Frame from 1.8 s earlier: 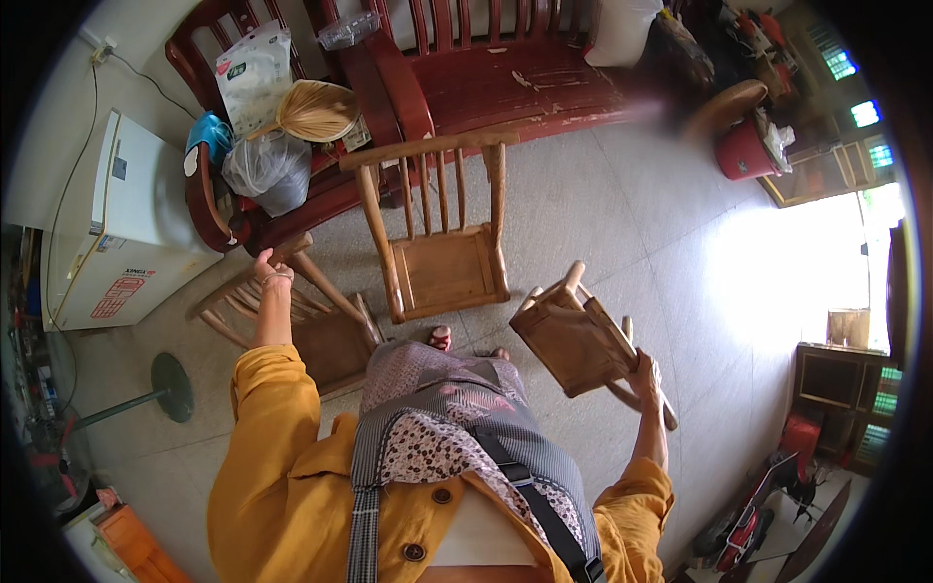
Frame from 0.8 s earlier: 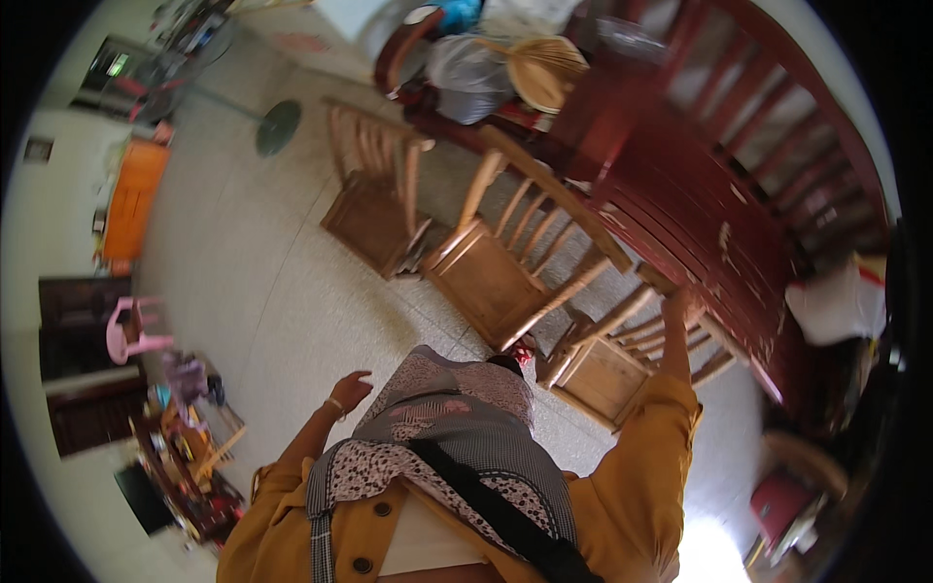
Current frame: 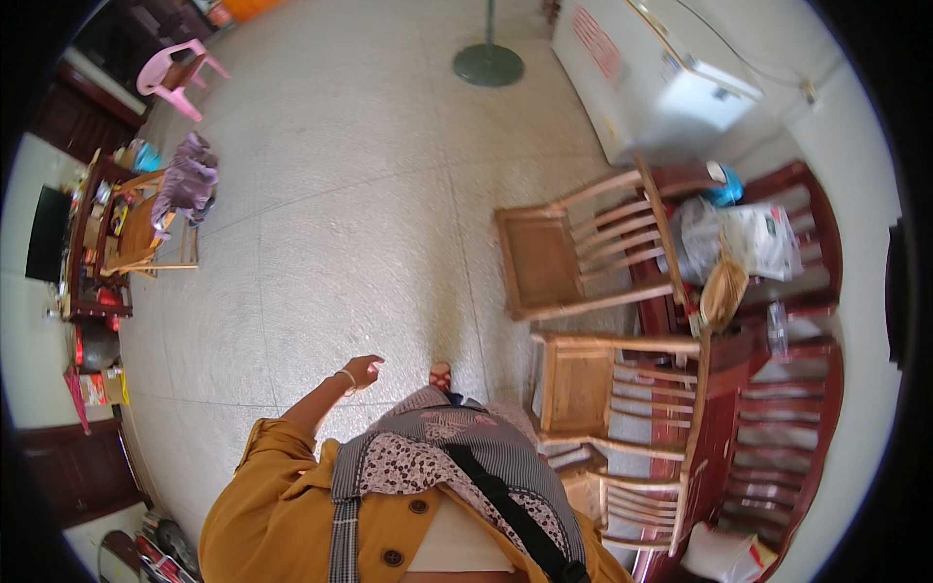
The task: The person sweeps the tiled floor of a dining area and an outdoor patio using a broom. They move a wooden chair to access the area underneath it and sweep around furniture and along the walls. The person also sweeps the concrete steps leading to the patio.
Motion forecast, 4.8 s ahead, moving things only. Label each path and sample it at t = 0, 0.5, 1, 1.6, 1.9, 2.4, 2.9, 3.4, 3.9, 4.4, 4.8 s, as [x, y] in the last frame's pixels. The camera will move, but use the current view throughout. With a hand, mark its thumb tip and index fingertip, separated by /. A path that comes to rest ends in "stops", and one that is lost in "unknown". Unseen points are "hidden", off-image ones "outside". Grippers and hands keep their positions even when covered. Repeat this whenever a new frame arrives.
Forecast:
left hand: [374, 371]/[383, 362] [365, 331]/[368, 321] [363, 279]/[363, 276] [311, 94]/[312, 91] [322, 81]/[322, 83] [329, 63]/[330, 67] outside outside outside outside outside
right hand: [523, 452]/[527, 447] [554, 317]/[555, 316] [494, 171]/[491, 170] [416, 85]/[418, 90] [445, 82]/[448, 86] [413, 19]/[414, 21] [431, 8]/[432, 10] outside outside outside outside

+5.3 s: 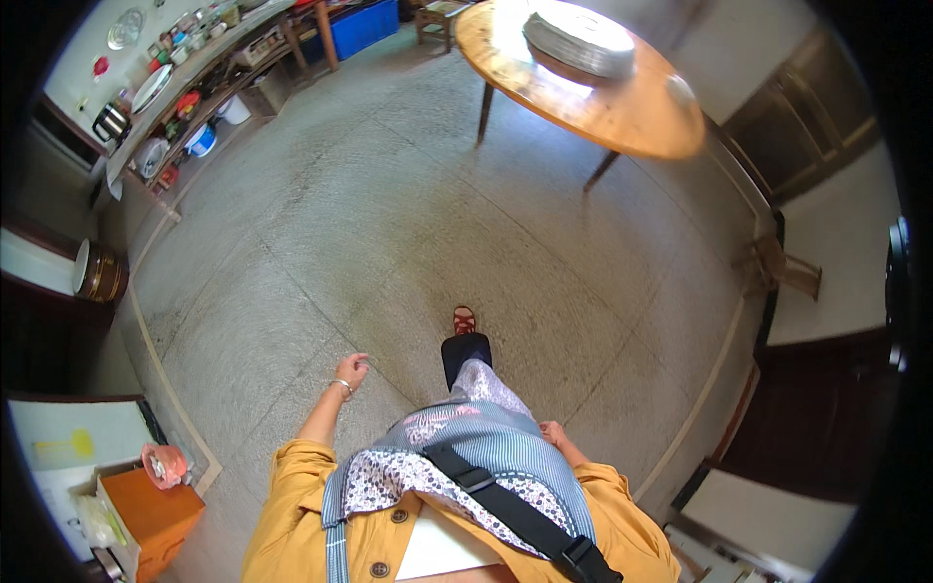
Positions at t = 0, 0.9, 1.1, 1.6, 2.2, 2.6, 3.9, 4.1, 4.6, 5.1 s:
wooden-handled mop with black head: hidden [525, 1] [525, 1] [525, 1] [525, 1] [528, 2] [379, 23] [379, 25] [441, 20] [447, 18]
left hand: [365, 368]/[366, 359] [321, 180]/[324, 181] [328, 108]/[331, 107] [337, 120]/[339, 123] [358, 24]/[361, 25] [380, 23]/[382, 25] outside outside outside outside
right hand: [539, 433]/[537, 427] [435, 114]/[433, 116] [439, 65]/[436, 65] outside outside outside [349, 15]/[349, 16] [342, 14]/[342, 15] [421, 12]/[420, 11] [419, 1]/[419, 1]

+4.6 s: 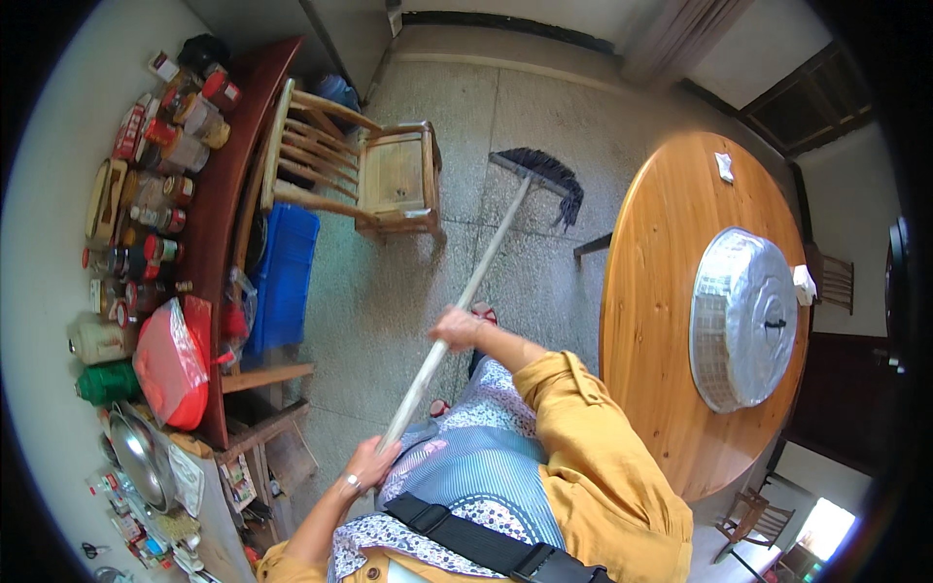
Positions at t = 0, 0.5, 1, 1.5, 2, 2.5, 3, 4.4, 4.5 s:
wooden-handled mop with black head: [469, 294] [458, 257] [497, 165] [469, 137] [392, 112] [475, 77] [507, 66] [367, 20] [368, 20]
left hand: [400, 448]/[393, 457] [335, 445]/[332, 451] [405, 209]/[389, 228] [332, 149]/[313, 163] [254, 113]/[238, 135] [406, 50]/[390, 60] [433, 20]/[418, 26] outside outside
right hand: [450, 342]/[444, 338] [418, 314]/[419, 311] [472, 174]/[473, 174] [431, 152]/[427, 148] [360, 137]/[356, 134] [451, 78]/[450, 76] [484, 62]/[485, 59] [347, 10]/[346, 8] [347, 10]/[346, 9]

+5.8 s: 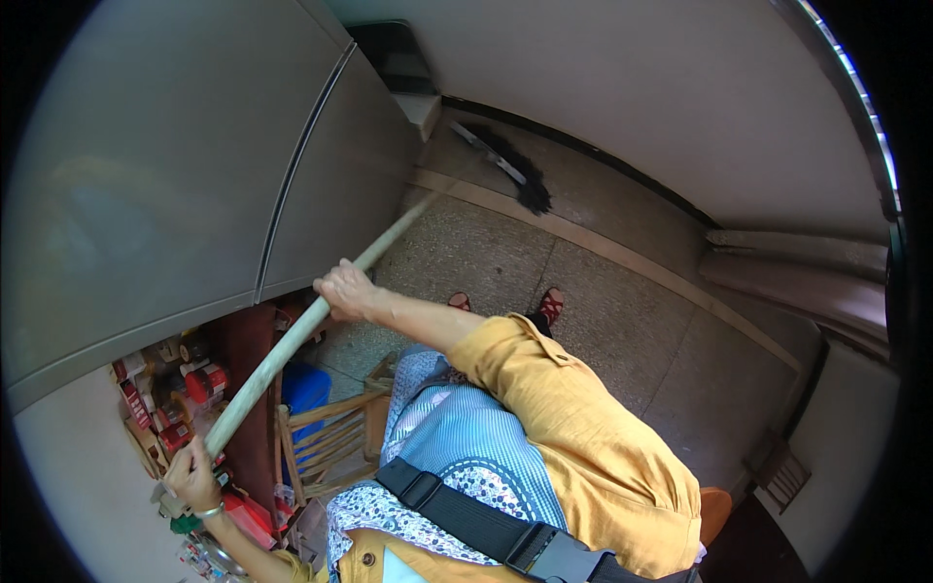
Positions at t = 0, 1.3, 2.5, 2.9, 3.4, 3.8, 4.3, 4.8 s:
wooden-handled mop with black head: [372, 255] [548, 296] [593, 242] [689, 272] [642, 302] [580, 305] [660, 295] [736, 301]
left hand: [196, 437]/[199, 443] [354, 343]/[349, 359] [394, 238]/[391, 242] [661, 279]/[658, 246] [461, 311]/[452, 277] [360, 334]/[366, 298] [569, 303]/[567, 274] [724, 310]/[720, 291]
right hand: [334, 305]/[328, 293] [530, 301]/[534, 290] [528, 250]/[534, 234] [672, 272]/[680, 262] [568, 292]/[572, 291] [495, 298]/[502, 283] [610, 286]/[617, 281] [719, 296]/[719, 291]

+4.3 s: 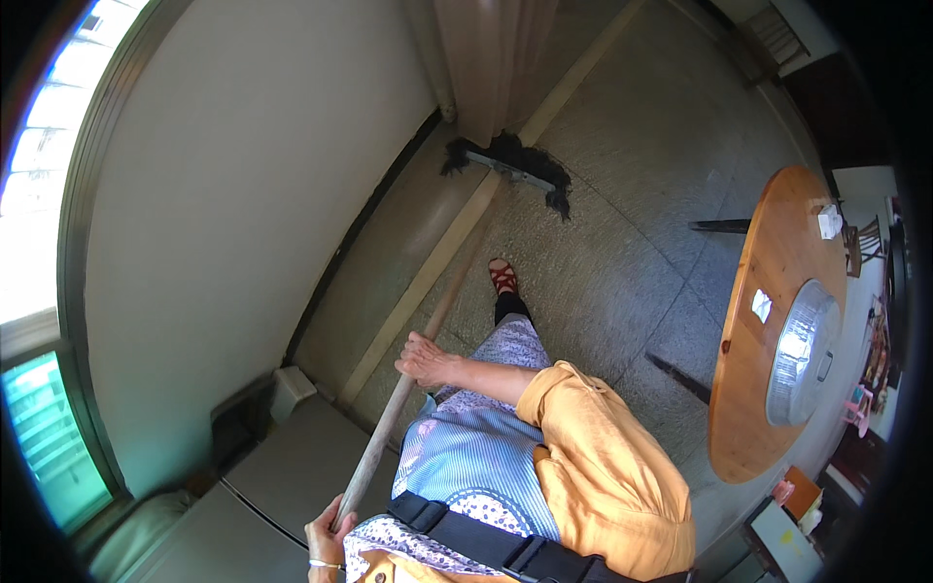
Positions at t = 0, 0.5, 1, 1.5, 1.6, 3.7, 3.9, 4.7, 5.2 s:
wooden-handled mop with black head: [434, 324] [499, 155] [507, 186] [471, 253] [476, 240] [591, 89] [571, 110] [527, 195] [633, 203]
left hand: [349, 514]/[339, 497] [462, 252]/[445, 238] [389, 398]/[375, 368] [371, 426]/[355, 399] [381, 412]/[366, 385] [542, 156]/[527, 151] [437, 225]/[427, 221] [264, 246]/[277, 215] [555, 104]/[549, 83]
right hand: [415, 372]/[410, 368] [500, 159]/[495, 157] [458, 258]/[452, 244] [406, 369]/[406, 360] [424, 343]/[421, 336] [576, 97]/[572, 91] [525, 134]/[521, 118] [483, 216]/[481, 209] [611, 233]/[616, 228]

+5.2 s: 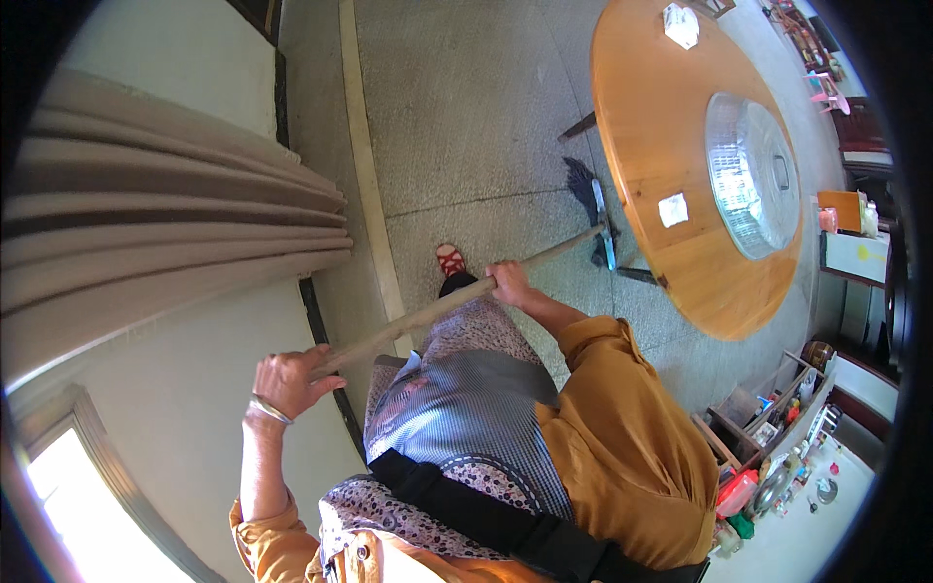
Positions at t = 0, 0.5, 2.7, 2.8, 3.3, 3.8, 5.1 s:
wooden-handled mop with black head: [474, 291] [335, 151] outside outside outside outside outside
brown door with gold trim: [259, 17] [259, 17] [259, 17] [259, 17] [259, 17] outside outside
left hand: [340, 382]/[321, 356] [115, 163]/[86, 204] unknown
right hand: [490, 284]/[490, 277] [373, 169]/[372, 164] outside outside outside outside outside

